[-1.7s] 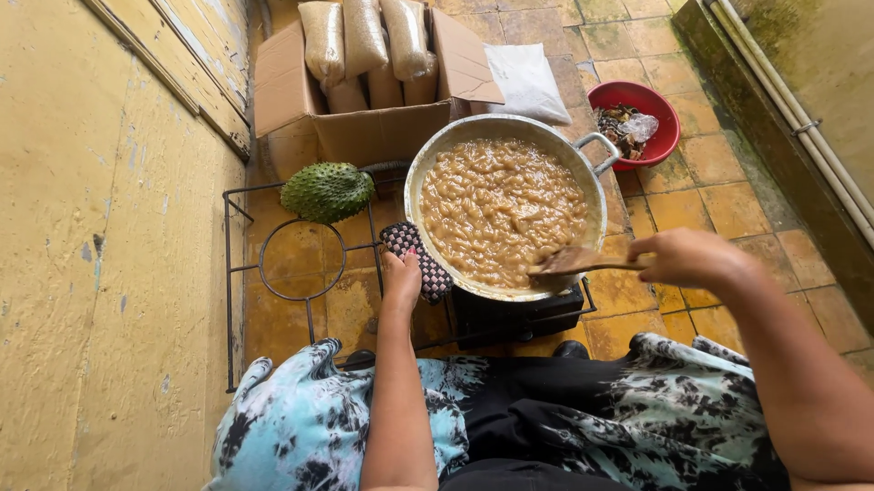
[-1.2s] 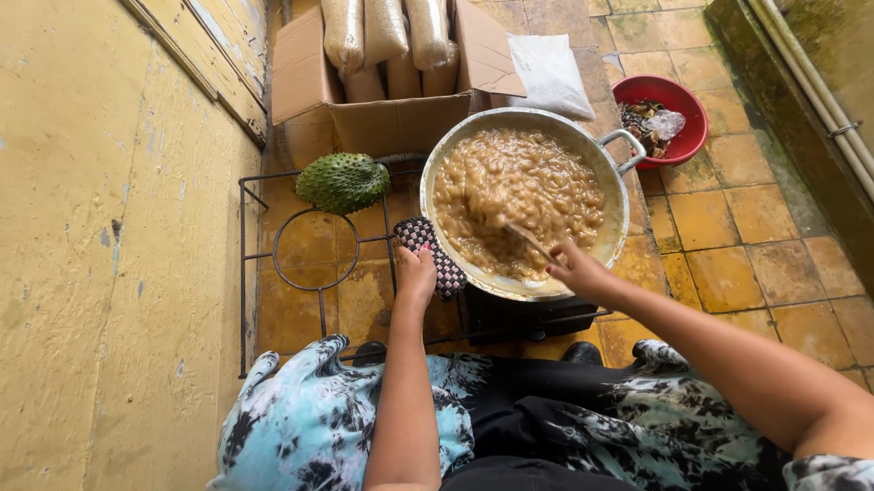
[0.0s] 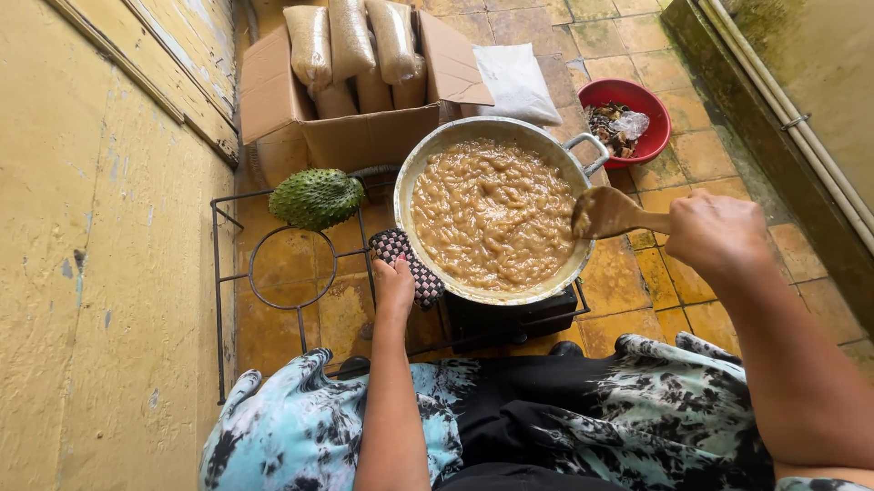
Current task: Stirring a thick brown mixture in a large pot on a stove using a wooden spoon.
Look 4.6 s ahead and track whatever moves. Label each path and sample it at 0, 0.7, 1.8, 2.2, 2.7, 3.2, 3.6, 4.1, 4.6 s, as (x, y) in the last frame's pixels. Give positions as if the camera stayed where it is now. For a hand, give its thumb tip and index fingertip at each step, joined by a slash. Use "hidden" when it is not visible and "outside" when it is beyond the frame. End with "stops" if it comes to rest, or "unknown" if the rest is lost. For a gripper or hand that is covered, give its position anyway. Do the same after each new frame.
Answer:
wooden spoon: (645, 220) (552, 208) (544, 213) (571, 194) (581, 257) (523, 239) (550, 220) (536, 200) (634, 193)
right hand: (687, 235)/(691, 245) (582, 224)/(581, 219) (562, 231)/(565, 221) (617, 223)/(612, 206) (590, 281)/(603, 265) (527, 244)/(530, 260) (564, 228)/(565, 257) (549, 226)/(568, 232) (648, 213)/(674, 211)

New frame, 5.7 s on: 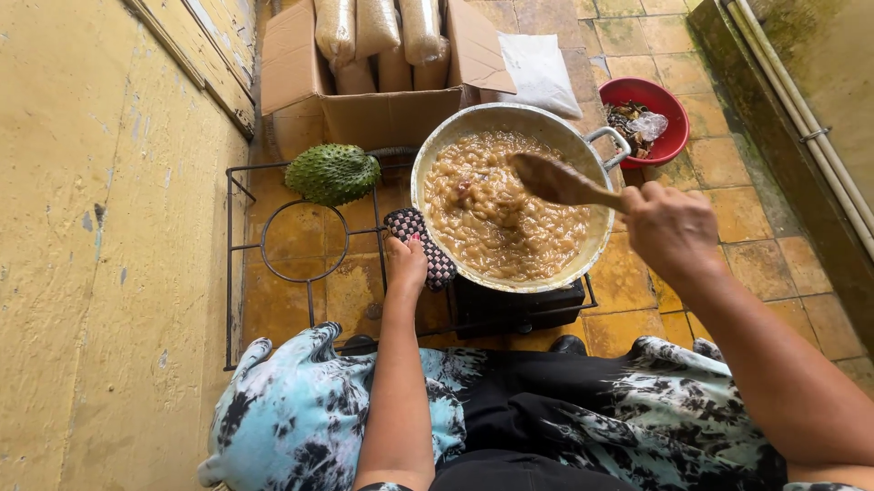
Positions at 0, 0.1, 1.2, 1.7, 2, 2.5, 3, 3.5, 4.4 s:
wooden spoon: (595, 195) (633, 193) (626, 192) (568, 258) (531, 233) (582, 190) (643, 203) (583, 207) (611, 230)
right hand: (624, 219)/(632, 203) (657, 217)/(670, 210) (651, 196)/(659, 198) (570, 279)/(584, 276) (533, 240)/(540, 252) (593, 207)/(593, 226) (685, 213)/(692, 236) (592, 229)/(597, 220) (632, 244)/(639, 254)

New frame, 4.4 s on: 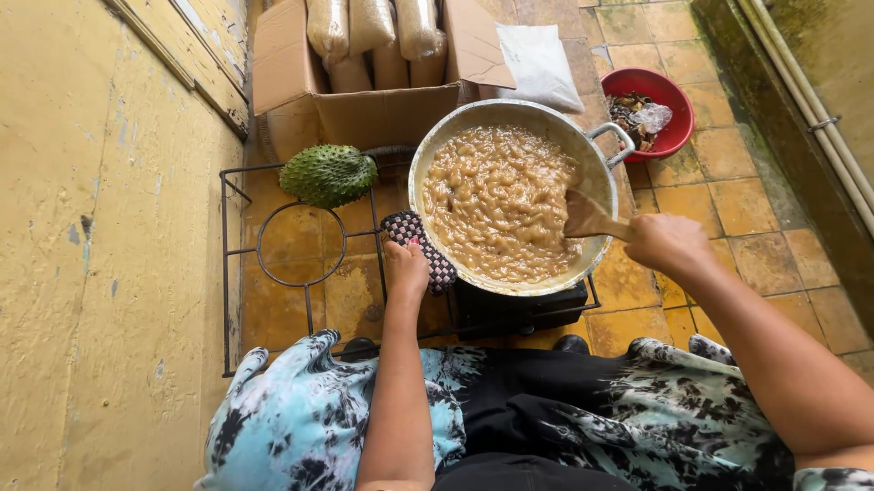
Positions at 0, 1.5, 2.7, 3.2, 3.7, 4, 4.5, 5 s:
wooden spoon: (613, 226) (556, 247) (646, 190) (616, 255) (529, 232) (556, 201) (600, 216) (658, 230)
left hand: (407, 245)/(405, 251) (418, 242)/(406, 250) (410, 240)/(406, 246) (415, 242)/(401, 242) (422, 245)/(410, 247) (418, 247)/(406, 247) (415, 243)/(404, 243) (412, 241)/(390, 237)
right hand: (634, 241)/(641, 252) (548, 275)/(564, 270) (669, 200)/(663, 208) (636, 270)/(644, 273) (529, 246)/(533, 252) (563, 203)/(549, 218) (615, 236)/(627, 235) (681, 242)/(682, 242)

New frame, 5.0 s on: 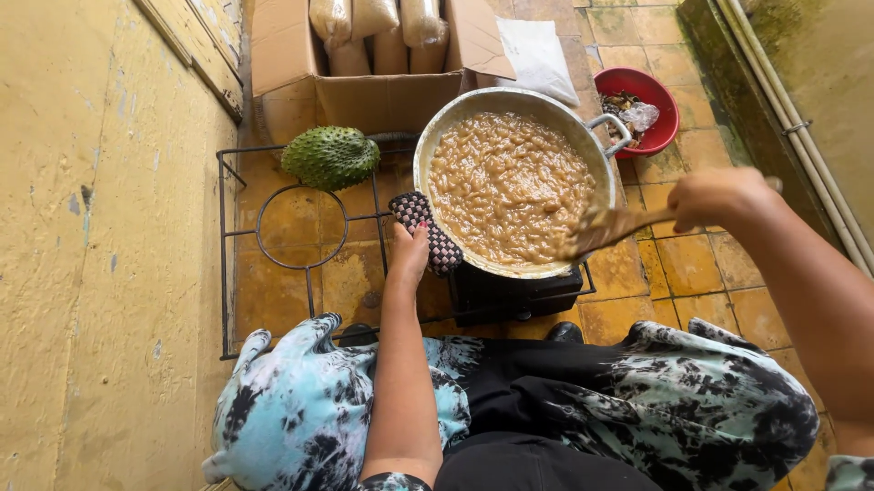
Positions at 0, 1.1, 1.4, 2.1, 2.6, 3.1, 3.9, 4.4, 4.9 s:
wooden spoon: (658, 217) (539, 205) (547, 194) (613, 191) (627, 163) (586, 162) (582, 198) (609, 225) (563, 190)
left hand: (418, 227)/(394, 224) (428, 229)/(418, 234) (428, 228)/(417, 233) (420, 231)/(395, 229) (417, 235)/(402, 241) (425, 235)/(409, 241) (428, 230)/(414, 235) stops
right hand: (680, 228)/(680, 229) (550, 217)/(542, 230) (552, 240)/(560, 243) (623, 205)/(626, 202) (653, 173)/(651, 169) (616, 171)/(600, 157) (601, 219)/(595, 203) (618, 240)/(623, 242) (586, 211)/(577, 190)

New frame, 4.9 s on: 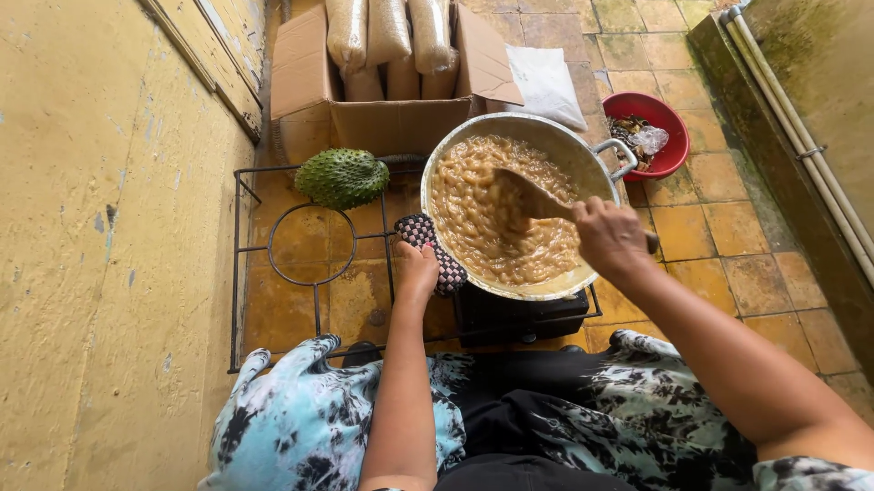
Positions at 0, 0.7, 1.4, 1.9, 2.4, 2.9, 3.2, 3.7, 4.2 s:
wooden spoon: (568, 211) (584, 271) (577, 224) (590, 233) (623, 253) (631, 258) stops
left hand: (433, 247)/(419, 252) (431, 248)/(417, 253) (430, 248)/(417, 253) (425, 248)/(412, 252) (420, 248)/(409, 252) stops
right hand: (591, 233)/(582, 213) (589, 291)/(598, 288) (585, 221)/(577, 245) (599, 253)/(615, 260) (626, 276)/(634, 264) (635, 247)/(638, 241) (663, 246)/(662, 240) (681, 254)/(679, 253) (685, 259)/(683, 256)

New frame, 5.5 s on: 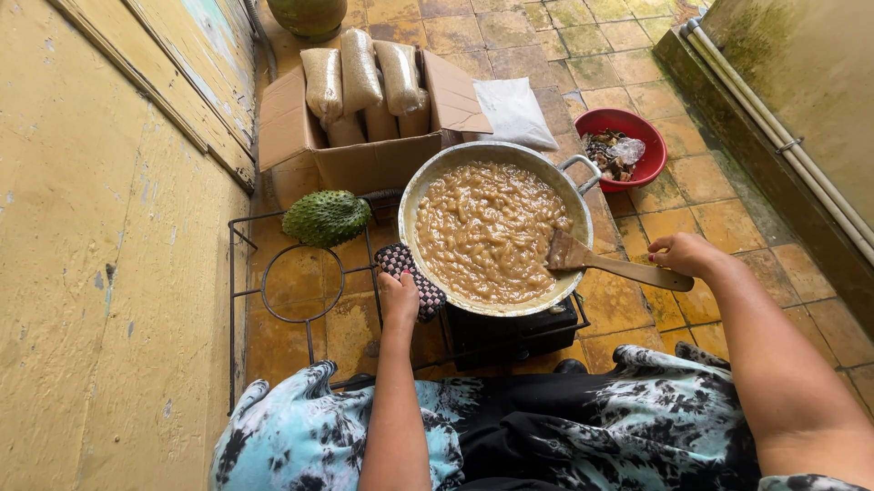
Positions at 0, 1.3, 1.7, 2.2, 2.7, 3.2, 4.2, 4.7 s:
wooden spoon: (616, 266) (616, 266) (616, 266) (616, 266) (616, 266) (616, 266) (613, 266) (632, 214)
right hand: (648, 256)/(648, 254) (560, 263)/(555, 214) (587, 248)/(596, 191) (585, 249)/(592, 189) (565, 263)/(565, 202) (633, 198)/(652, 152) (614, 299)/(631, 260) (645, 233)/(653, 226)

